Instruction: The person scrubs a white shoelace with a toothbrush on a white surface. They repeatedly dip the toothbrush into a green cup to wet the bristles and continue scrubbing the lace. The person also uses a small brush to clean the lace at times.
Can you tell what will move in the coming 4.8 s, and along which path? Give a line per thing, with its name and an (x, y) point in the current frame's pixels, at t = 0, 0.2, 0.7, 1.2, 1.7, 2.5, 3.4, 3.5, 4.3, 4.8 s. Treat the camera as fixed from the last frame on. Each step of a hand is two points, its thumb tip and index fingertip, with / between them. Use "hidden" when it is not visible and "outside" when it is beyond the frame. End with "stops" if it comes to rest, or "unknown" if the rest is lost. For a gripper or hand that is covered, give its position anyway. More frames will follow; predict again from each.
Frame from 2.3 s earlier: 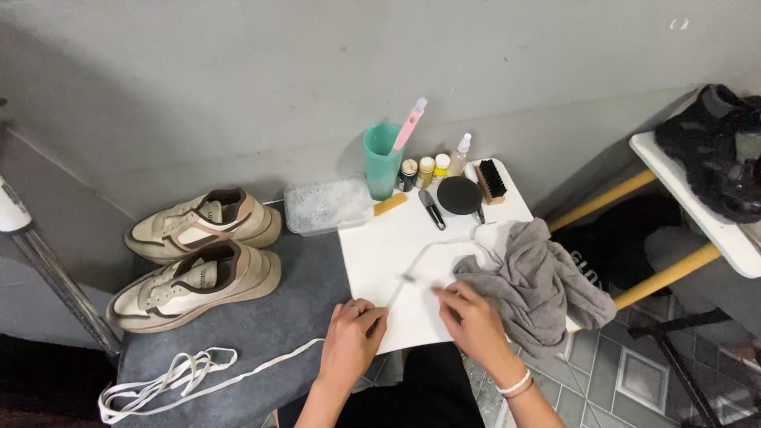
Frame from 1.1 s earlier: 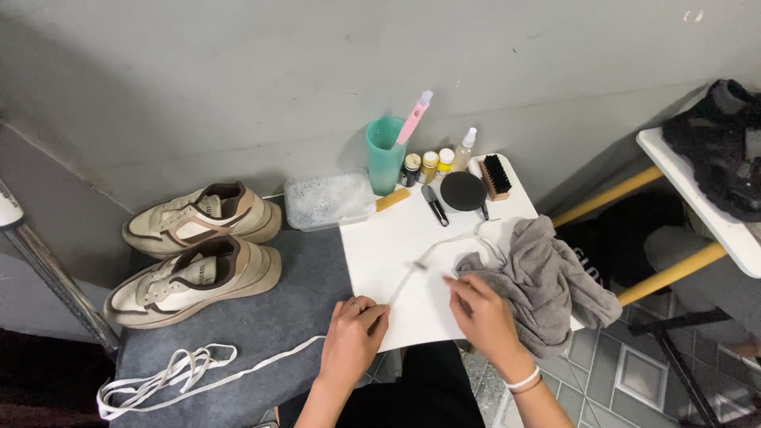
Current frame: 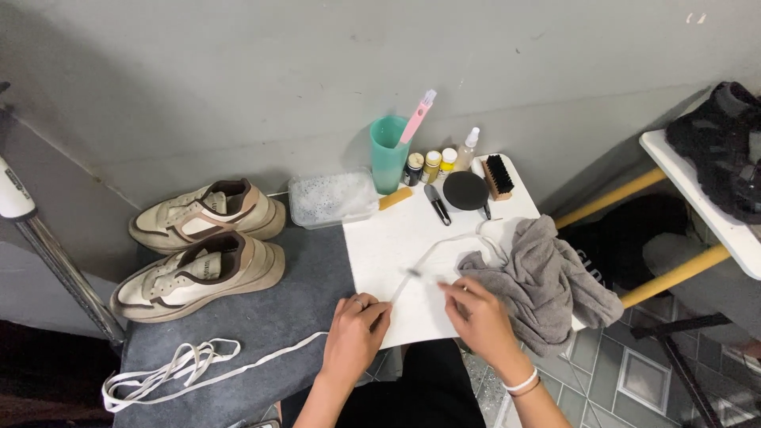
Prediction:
toothbrush with dark bristles: (439, 283) (441, 282) (448, 269) (440, 249) (434, 249) (433, 241) (405, 191) (392, 190) (363, 200) (429, 308)
white shoelace: (392, 301) (392, 301) (393, 302) (390, 300) (390, 296) (382, 305) (378, 308) stops
left hand: (388, 311)/(388, 307) (387, 311)/(387, 308) (390, 314)/(390, 306) (368, 315)/(376, 315) (389, 304)/(390, 318) (378, 313)/(371, 320) (371, 318)/(376, 311) stops
right hand: (448, 303)/(438, 284) (448, 302)/(440, 283) (449, 289)/(446, 271) (448, 254)/(438, 249) (439, 252)/(435, 253) (436, 245)/(437, 248) (412, 193)/(399, 190) (400, 189)/(395, 199) (365, 201)/(358, 202) (439, 324)/(430, 308)

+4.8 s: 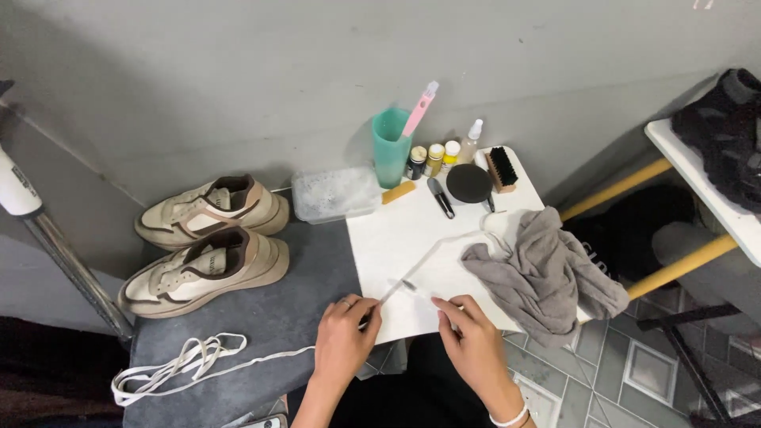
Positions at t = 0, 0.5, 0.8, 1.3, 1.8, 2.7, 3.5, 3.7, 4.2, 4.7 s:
toothbrush with dark bristles: (433, 300) (439, 288) (427, 304) (427, 300) (438, 292) (436, 292) (433, 288) (441, 277) stops
right hand: (443, 315)/(434, 299) (445, 311)/(434, 292) (436, 320)/(425, 303) (435, 318)/(426, 300) (445, 308)/(438, 291) (444, 307)/(435, 292) (443, 300)/(431, 289) (448, 292)/(440, 277) stops

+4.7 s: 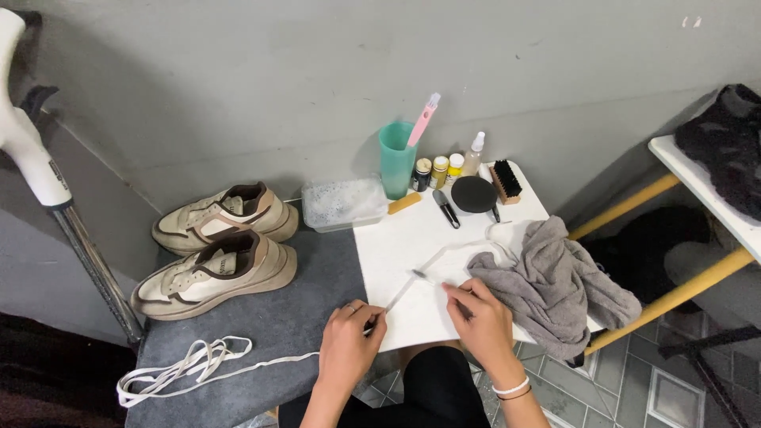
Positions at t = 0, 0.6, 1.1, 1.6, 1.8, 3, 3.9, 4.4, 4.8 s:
toothbrush with dark bristles: (444, 285) (435, 294) (438, 292) (438, 292) (435, 296) (445, 284) (444, 288) (443, 289) (428, 303)
right hand: (453, 298)/(444, 287) (443, 306)/(434, 296) (446, 303)/(438, 295) (443, 305)/(436, 294) (445, 303)/(437, 294) (452, 297)/(444, 285) (452, 299)/(444, 288) (448, 303)/(441, 290) (434, 316)/(426, 306)

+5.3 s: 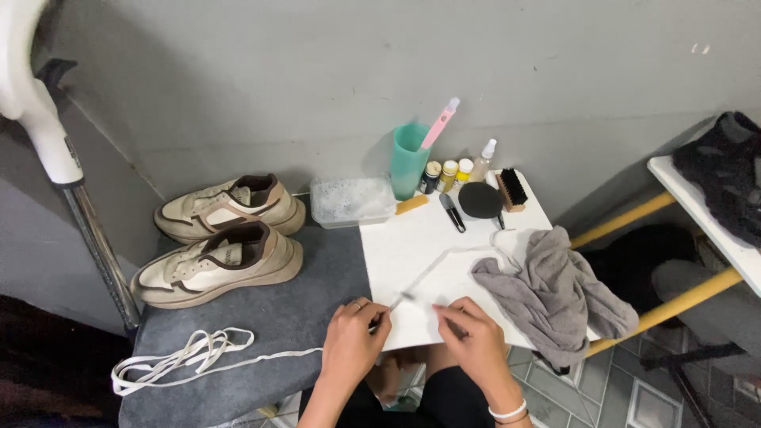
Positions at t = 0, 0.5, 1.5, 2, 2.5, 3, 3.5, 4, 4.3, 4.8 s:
toothbrush with dark bristles: (435, 307) (438, 302) (434, 299) (438, 299) (439, 300) (438, 300) (446, 293) (444, 300) (444, 294) (450, 296)
right hand: (439, 318)/(432, 310) (444, 314)/(437, 304) (439, 312)/(432, 300) (445, 312)/(436, 301) (444, 313)/(437, 301) (443, 316)/(435, 300) (452, 307)/(445, 294) (449, 314)/(443, 301) (449, 308)/(443, 297) (455, 310)/(448, 297)

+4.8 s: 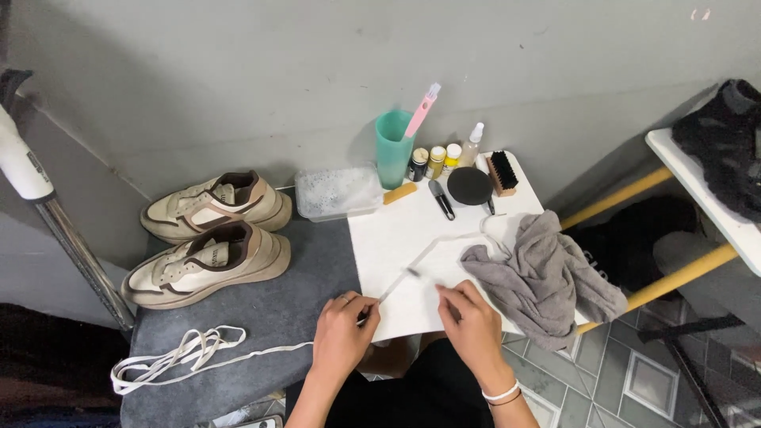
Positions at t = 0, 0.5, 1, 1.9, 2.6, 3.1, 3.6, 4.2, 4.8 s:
toothbrush with dark bristles: (438, 287) (432, 286) (431, 285) (421, 296) (435, 288) (439, 285) (429, 293) (434, 285) (426, 297)
right hand: (444, 301)/(436, 287) (437, 297)/(431, 286) (437, 298)/(430, 286) (428, 308)/(421, 299) (441, 301)/(434, 288) (445, 299)/(439, 286) (433, 308)/(426, 294) (438, 301)/(434, 287) (431, 310)/(425, 298)

